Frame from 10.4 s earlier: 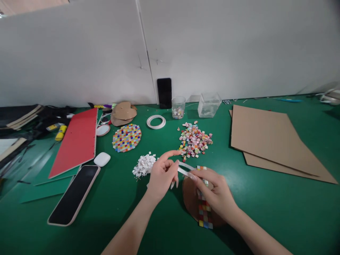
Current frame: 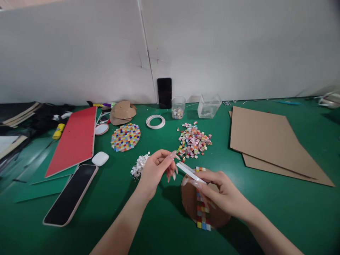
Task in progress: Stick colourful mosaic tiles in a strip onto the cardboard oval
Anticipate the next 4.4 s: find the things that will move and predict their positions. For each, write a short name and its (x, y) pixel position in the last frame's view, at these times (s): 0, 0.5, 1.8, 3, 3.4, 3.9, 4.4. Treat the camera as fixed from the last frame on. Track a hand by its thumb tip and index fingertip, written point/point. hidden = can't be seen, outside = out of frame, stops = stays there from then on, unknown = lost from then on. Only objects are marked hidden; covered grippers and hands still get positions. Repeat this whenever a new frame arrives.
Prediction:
white double-sided tape roll: (191, 174) (207, 175) (207, 175) (217, 176) (217, 174) (215, 174) (215, 172)
left hand: (176, 154)/(175, 160) (192, 172)/(194, 166) (194, 188)/(197, 191) (202, 187)/(200, 195) (206, 182)/(206, 196) (204, 189)/(205, 196) (203, 189)/(205, 195)
right hand: (193, 182)/(190, 191) (200, 168)/(206, 189) (197, 170)/(198, 187) (205, 179)/(206, 198) (208, 177)/(205, 198) (206, 178)/(205, 196) (204, 174)/(205, 195)

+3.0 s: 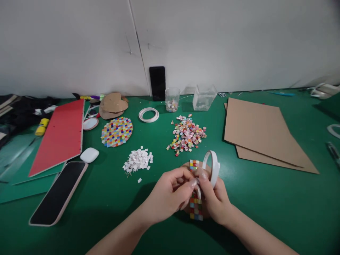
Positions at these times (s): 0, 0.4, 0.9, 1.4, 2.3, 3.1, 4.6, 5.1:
white double-sided tape roll: (210, 170) (209, 168) (207, 168) (207, 166) (205, 166) (199, 169) (202, 169) (205, 167)
left hand: (194, 181)/(192, 190) (198, 177)/(197, 191) (196, 183)/(197, 190) (195, 184)/(197, 189) (188, 183)/(191, 188) (185, 179)/(187, 187) (145, 153)/(148, 150) (159, 147)/(160, 158)
right hand: (197, 173)/(197, 192) (200, 171)/(197, 192) (198, 172)/(197, 190) (196, 169)/(197, 189) (189, 173)/(191, 187) (193, 167)/(195, 187) (202, 161)/(206, 181) (202, 157)/(202, 176)

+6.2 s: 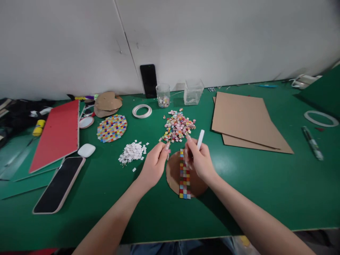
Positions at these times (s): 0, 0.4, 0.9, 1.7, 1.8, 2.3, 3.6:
white double-sided tape roll: (199, 144) (207, 140) (209, 140) (208, 140) (208, 140) (211, 140) (210, 143)
left hand: (167, 147)/(166, 158) (174, 147)/(173, 155) (177, 147)/(176, 153) (176, 149)/(175, 152) (172, 144)/(171, 149) (174, 146)/(172, 151) (148, 137)/(143, 142)
right hand: (187, 136)/(189, 153) (195, 133)/(195, 147) stops

